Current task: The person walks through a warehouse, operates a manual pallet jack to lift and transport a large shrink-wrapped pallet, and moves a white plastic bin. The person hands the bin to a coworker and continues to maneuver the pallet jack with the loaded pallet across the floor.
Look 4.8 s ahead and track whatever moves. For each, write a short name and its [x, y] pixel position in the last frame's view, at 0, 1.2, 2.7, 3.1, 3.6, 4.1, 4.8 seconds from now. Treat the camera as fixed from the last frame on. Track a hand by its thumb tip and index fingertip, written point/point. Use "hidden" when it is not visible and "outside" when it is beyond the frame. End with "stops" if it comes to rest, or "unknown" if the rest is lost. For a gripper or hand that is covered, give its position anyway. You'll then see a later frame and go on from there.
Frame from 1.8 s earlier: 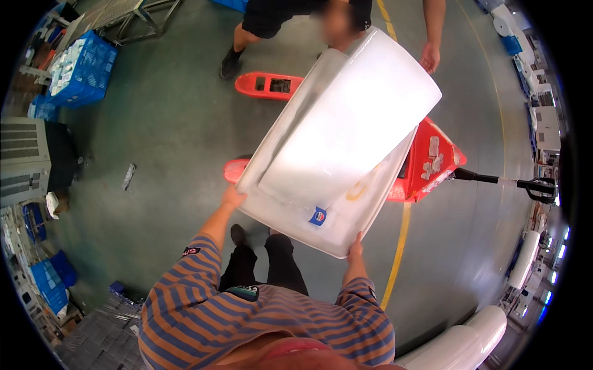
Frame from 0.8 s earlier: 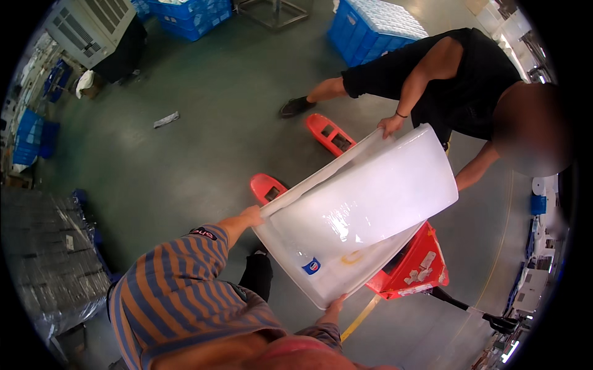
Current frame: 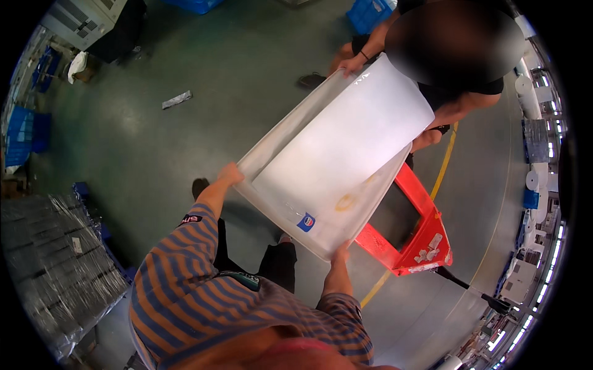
white plastic bin with white sheets: [329, 162] [228, 105] [231, 113] [221, 113] [230, 103] [244, 114] [244, 114]
left hand: [242, 175]/[235, 168] [172, 125]/[170, 119] [192, 189]/[201, 188] [187, 185]/[194, 181] [164, 163]/[172, 167] [260, 219]/[260, 212] [393, 304]/[401, 287]
right hand: [348, 239]/[338, 250] [244, 192]/[241, 204] [273, 158]/[276, 164] [281, 151]/[276, 148] [237, 141]/[236, 146] [332, 280]/[328, 283] [348, 346]/[344, 344]

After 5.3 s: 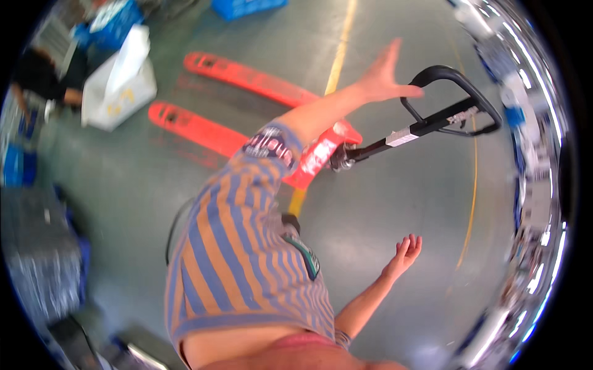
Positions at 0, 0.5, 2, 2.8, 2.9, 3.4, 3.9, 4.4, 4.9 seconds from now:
red pallet jack with black handle: [320, 153] [322, 131] [313, 133] [347, 141] [346, 143] [348, 128] [338, 101] [321, 84] [284, 69]
left hand: [417, 94]/[392, 36] [431, 73]/[420, 66] [495, 200]/[499, 199] [519, 141]/[518, 146] [513, 130]/[511, 133] [461, 32]/[463, 24] [439, 1]/outside [437, 7]/[438, 5] outside
right hand: [410, 244]/[421, 239] [476, 111]/[485, 101] [477, 88]/[476, 90] [502, 89]/[502, 86] [507, 102]/[507, 98] [512, 109]/[513, 109] [471, 23]/[471, 23] outside outside

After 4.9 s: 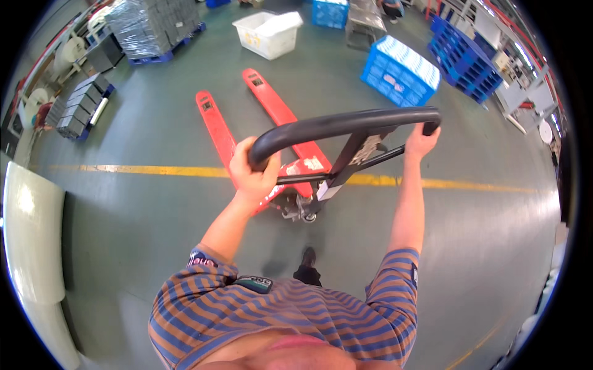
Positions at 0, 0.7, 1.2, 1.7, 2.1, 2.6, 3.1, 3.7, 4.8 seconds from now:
red pallet jack with black handle: [292, 176] [264, 77] [236, 49] [222, 31] [224, 21] [208, 24] [206, 24] [208, 19] [214, 20]
left hand: [273, 154]/[261, 147] [206, 74]/[195, 71] [177, 47]/[172, 46] [169, 34]/[166, 33] [185, 14]/[183, 14] [181, 27]/[178, 25] [179, 34]/[175, 32] [179, 32]/[175, 34] [180, 37]/[178, 39]
right hand: [420, 120]/[426, 125] [311, 28]/[318, 31] [271, 15]/[279, 16] [246, 10]/[253, 9] [249, 1]/[254, 0] [243, 2]/[247, 1] [248, 13]/[251, 10] [252, 17]/[255, 15] [252, 16]/[255, 16]

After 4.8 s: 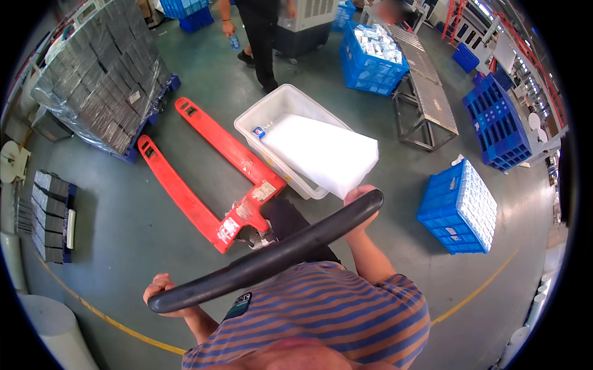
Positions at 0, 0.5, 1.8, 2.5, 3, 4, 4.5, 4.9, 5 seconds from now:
red pallet jack with black handle: [248, 211] [228, 215] [191, 203] [186, 121] [183, 73] [150, 55] [151, 52] [146, 76] [147, 80]
left hand: [165, 287]/[159, 286] [179, 292]/[170, 296] [156, 251]/[148, 255] [129, 95]/[121, 101] [119, 74]/[114, 77] [95, 78]/[90, 81] [103, 80]/[100, 82] [164, 126]/[161, 128] [172, 138]/[168, 137]
right hand: [355, 194]/[360, 188] [372, 190]/[379, 186] [372, 168]/[368, 166] [246, 30]/[255, 31] [199, 17]/[207, 18] [138, 30]/[144, 28] [152, 29]/[158, 28] [215, 69]/[216, 61] [227, 82]/[217, 69]

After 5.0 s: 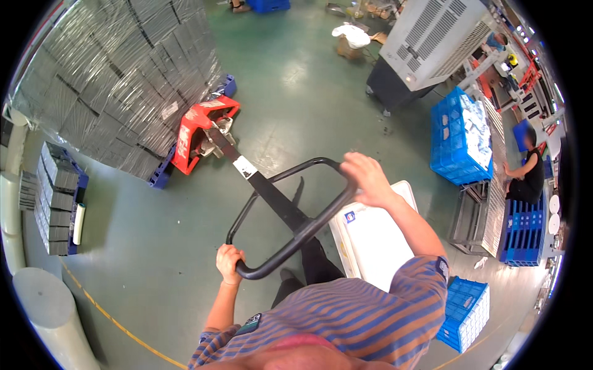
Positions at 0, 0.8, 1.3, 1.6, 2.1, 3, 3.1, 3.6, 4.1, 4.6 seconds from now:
red pallet jack with black handle: [199, 127] [200, 137] [212, 136] [205, 129] [201, 132] [202, 130] [199, 131] [198, 129] [200, 136] [202, 133]
left hand: [241, 249]/[238, 255] [282, 281]/[274, 275] [252, 271]/[247, 264] [284, 287]/[280, 280] [278, 284]/[275, 278] [280, 289]/[280, 280] [270, 287]/[271, 277] [283, 288]/[282, 280] [257, 280]/[255, 272] [260, 278]/[258, 270]
right hand: [348, 194]/[340, 166] [322, 239]/[324, 237] [307, 224]/[307, 220] [322, 255]/[319, 252] [318, 251]/[316, 248] [318, 258]/[316, 256] [314, 252]/[310, 249] [319, 259]/[317, 257] [305, 237]/[305, 235] [361, 93]/[380, 70]

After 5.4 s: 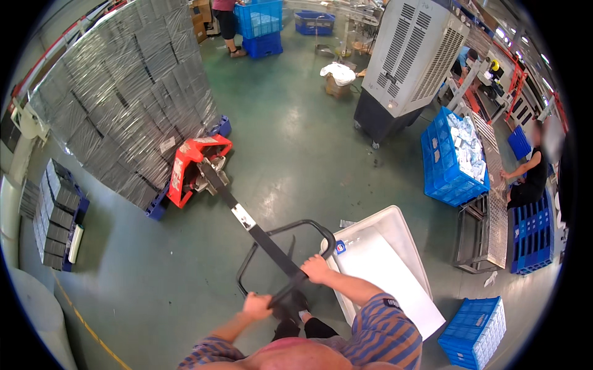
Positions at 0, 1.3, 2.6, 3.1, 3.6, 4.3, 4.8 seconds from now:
red pallet jack with black handle: [192, 159] [191, 161] [207, 159] [197, 159] [196, 162] [192, 158] [188, 156]
left hand: [270, 308]/[267, 301] [266, 320]/[263, 312] [203, 287]/[198, 278] [241, 315]/[236, 306] [257, 323]/[254, 315] [256, 321]/[253, 314] [204, 291]/[200, 281]
right hand: [309, 274]/[307, 269] [304, 290]/[302, 286] [258, 245]/[258, 241] [284, 285]/[282, 282] [295, 295]/[294, 293] [294, 292]/[292, 288] [263, 248]/[262, 244]

